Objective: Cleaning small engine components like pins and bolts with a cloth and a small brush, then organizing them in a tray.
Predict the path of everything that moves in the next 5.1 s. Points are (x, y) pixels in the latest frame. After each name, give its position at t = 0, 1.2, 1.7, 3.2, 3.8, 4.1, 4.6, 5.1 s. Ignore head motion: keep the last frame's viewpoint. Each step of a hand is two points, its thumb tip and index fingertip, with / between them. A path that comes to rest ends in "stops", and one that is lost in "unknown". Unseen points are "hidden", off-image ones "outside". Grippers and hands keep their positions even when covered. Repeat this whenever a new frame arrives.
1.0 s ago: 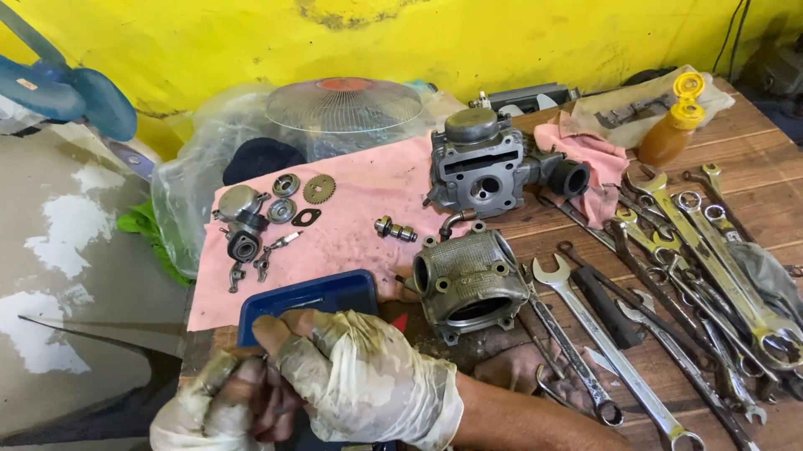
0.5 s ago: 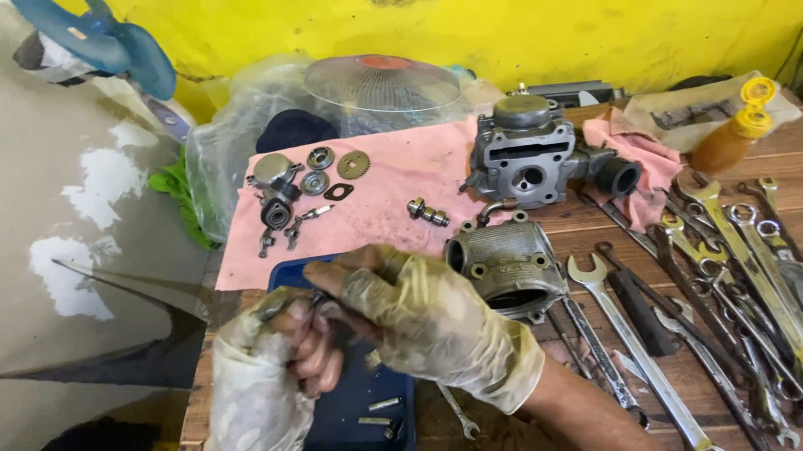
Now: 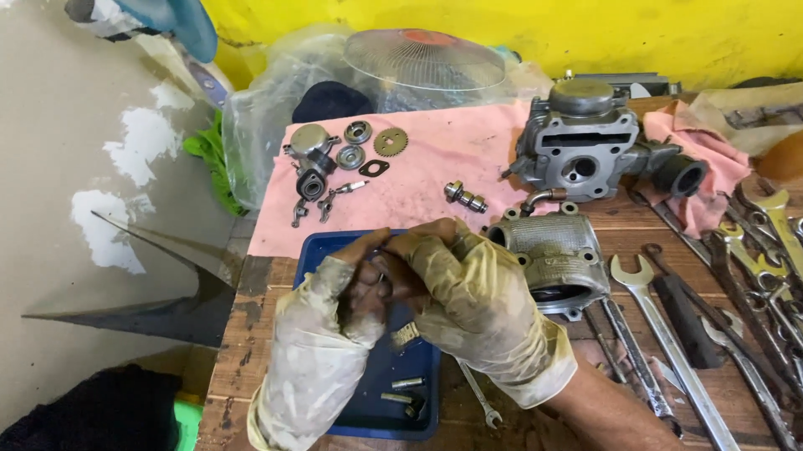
small metal engine valve: (379, 269) (372, 265) (388, 267) (390, 256) (372, 250) (379, 267) (390, 258) (387, 261)
left hand: (374, 290)/(378, 242) (363, 275)/(389, 259) (395, 275)/(397, 233) (394, 258)/(405, 267) (367, 241)/(366, 264) (384, 252)/(399, 261) (371, 267)/(393, 282) (374, 265)/(389, 266)
right hand: (417, 275)/(399, 240) (396, 252)/(387, 252) (400, 251)/(400, 248) (390, 262)/(400, 248) (406, 232)/(388, 221) (393, 245)/(390, 244) (403, 263)/(400, 235) (407, 259)/(395, 231)

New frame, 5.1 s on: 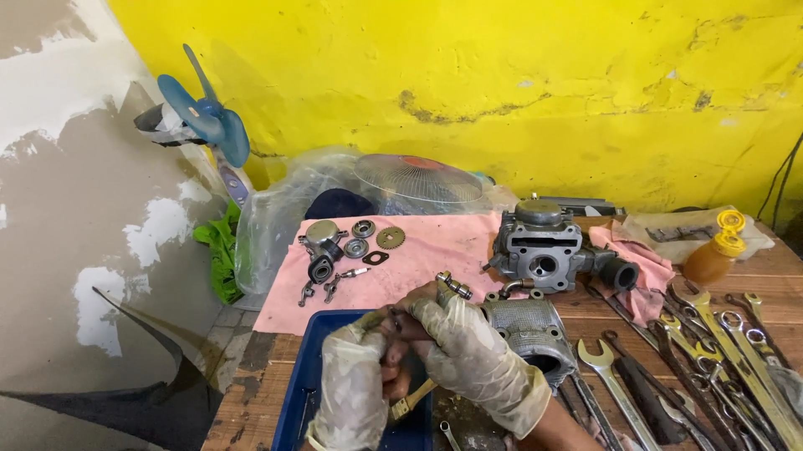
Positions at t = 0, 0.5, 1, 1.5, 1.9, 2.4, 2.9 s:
left hand: (378, 339)/(392, 339) (403, 340)/(423, 326) (391, 328)/(394, 335) (394, 338)/(410, 335) (407, 339)/(414, 341) (393, 328)/(391, 343) (390, 328)/(404, 333)
right hand: (412, 325)/(404, 302) (424, 336)/(420, 303) (417, 318)/(394, 302) (415, 329)/(406, 302) (400, 317)/(423, 318) (401, 307)/(392, 301) (426, 337)/(396, 304)

